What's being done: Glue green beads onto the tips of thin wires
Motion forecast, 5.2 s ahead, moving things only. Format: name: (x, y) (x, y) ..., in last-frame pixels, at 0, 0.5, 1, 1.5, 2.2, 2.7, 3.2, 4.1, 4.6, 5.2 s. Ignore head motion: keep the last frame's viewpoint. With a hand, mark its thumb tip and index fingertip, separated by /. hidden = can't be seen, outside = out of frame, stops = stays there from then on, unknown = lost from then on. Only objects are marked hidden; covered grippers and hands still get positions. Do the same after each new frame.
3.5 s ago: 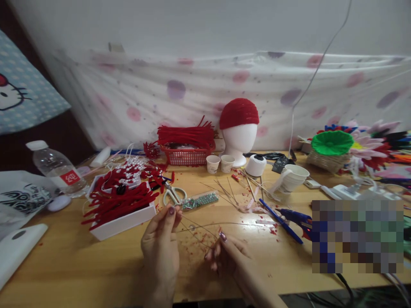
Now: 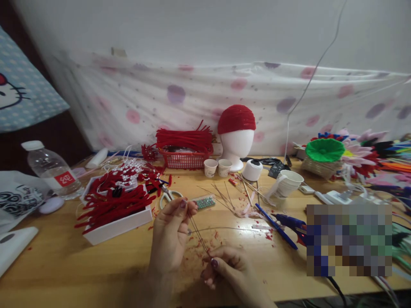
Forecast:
thin gold wire: (200, 237) (203, 234) (209, 232) (211, 241) hidden hidden hidden hidden hidden hidden
thin gold wire: (225, 228) (225, 228) (225, 228) (225, 228) (225, 228) (201, 231) (199, 235) (209, 242) (220, 251) (224, 254)
left hand: (189, 204)/(186, 201) (186, 201)/(184, 199) (191, 204)/(185, 196) (196, 211)/(195, 209) (166, 238)/(168, 238) (163, 231)/(159, 232) (148, 220)/(145, 223) (168, 223)/(164, 222) (218, 246)/(221, 244) (224, 250)/(229, 249)
right hand: (212, 259)/(206, 262) (216, 252)/(216, 268) (222, 247)/(227, 265) (220, 252)/(223, 271) (239, 212)/(240, 214) (249, 229)/(249, 235) (262, 230)/(259, 232) (258, 230)/(254, 231) (227, 253)/(225, 252) (225, 258)/(223, 261)

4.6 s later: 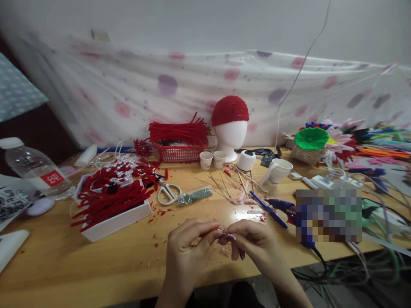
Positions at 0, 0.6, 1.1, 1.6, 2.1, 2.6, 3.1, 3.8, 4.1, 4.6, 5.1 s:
thin gold wire: (222, 234) (226, 236) (226, 235) (227, 237) (224, 227) (231, 200) (225, 183) (226, 172) (223, 173) (223, 174) (221, 176)
left hand: (219, 231)/(222, 228) (225, 234)/(230, 232) (225, 234)/(230, 235) (227, 235)/(231, 234) (218, 214)/(216, 218) (219, 177)/(212, 180) (201, 164)/(198, 167) (198, 165)/(192, 165) (202, 168)/(196, 168) (199, 167)/(195, 168) (200, 165)/(193, 168)
right hand: (228, 236)/(225, 236) (225, 240)/(224, 243) (224, 239)/(223, 241) (224, 239)/(223, 245) (230, 228)/(230, 233) (245, 214)/(241, 228) (255, 213)/(255, 168) (254, 196)/(266, 164) (245, 196)/(239, 172) (240, 189)/(222, 205) (232, 198)/(225, 202)

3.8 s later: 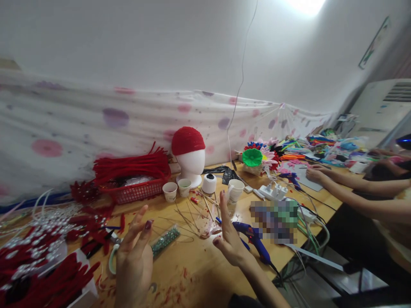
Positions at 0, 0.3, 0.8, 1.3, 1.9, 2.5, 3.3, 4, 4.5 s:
left hand: (152, 226)/(145, 226) (158, 227)/(151, 227) (155, 225)/(151, 223) (155, 224)/(150, 223) (152, 219)/(147, 223) (150, 221)/(148, 223) (156, 222)/(154, 223) (160, 226)/(159, 226) (158, 225)/(159, 224)
right hand: (214, 241)/(222, 197) (206, 244)/(200, 212) (201, 235)/(186, 259) (195, 249)/(189, 254) (196, 246)/(195, 253) (191, 254)/(195, 256) (189, 251)/(196, 250) (192, 250)/(194, 246) (193, 257)/(198, 258)

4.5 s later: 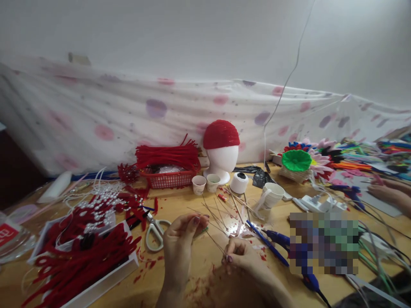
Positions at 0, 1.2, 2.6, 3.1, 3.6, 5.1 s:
clear bag of green beads: (200, 229) (200, 229) (200, 225) (219, 219) (220, 224) (201, 233)
right hand: (226, 257)/(229, 259) (222, 260)/(220, 258) (209, 214)/(205, 213) (225, 206)/(219, 210) (225, 206)/(214, 209) (205, 228)/(202, 219)

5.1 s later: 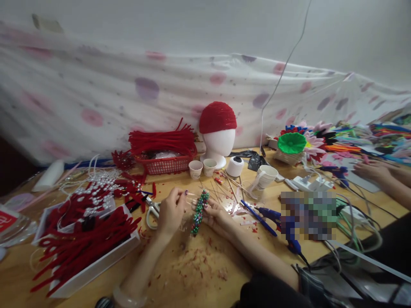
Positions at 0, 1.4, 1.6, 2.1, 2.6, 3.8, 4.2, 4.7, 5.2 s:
thin gold wire: hidden hidden hidden (208, 202) (205, 202) (200, 205) stops
clear bag of green beads: (198, 212) (186, 220) (183, 215) (175, 208) (169, 199) stops
left hand: (187, 193)/(187, 199) (170, 205)/(171, 209) (171, 194)/(171, 198) (164, 189)/(164, 186) (203, 198)/(202, 195) (193, 199)/(192, 199) (197, 203)/(194, 202) (194, 201)/(191, 199) (198, 204)/(194, 203)
right hand: (202, 208)/(199, 200) (230, 186)/(230, 183) (227, 188)/(226, 188) (224, 195)/(224, 199) (209, 203)/(210, 209) (205, 212)/(206, 217) (203, 214)/(207, 219) (205, 210)/(206, 220) (201, 215)/(204, 220)

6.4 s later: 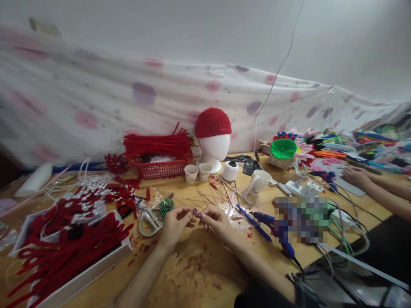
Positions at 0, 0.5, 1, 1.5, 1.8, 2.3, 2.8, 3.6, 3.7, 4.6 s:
left hand: (199, 211)/(197, 214) (184, 200)/(183, 204) (179, 198)/(178, 202) (200, 214)/(200, 216) (198, 212)/(199, 215) (182, 201)/(182, 202) (191, 208)/(188, 206) (184, 202)/(182, 204) (184, 203)/(182, 205) (186, 204)/(185, 207)
right hand: (199, 214)/(202, 223) (199, 215)/(203, 223) (199, 220)/(201, 223) (197, 220)/(198, 224) (198, 220)/(196, 224) (197, 218)/(197, 225) (195, 222)/(198, 226) (198, 219)/(203, 225) (198, 221)/(203, 226) (202, 224)/(207, 231)

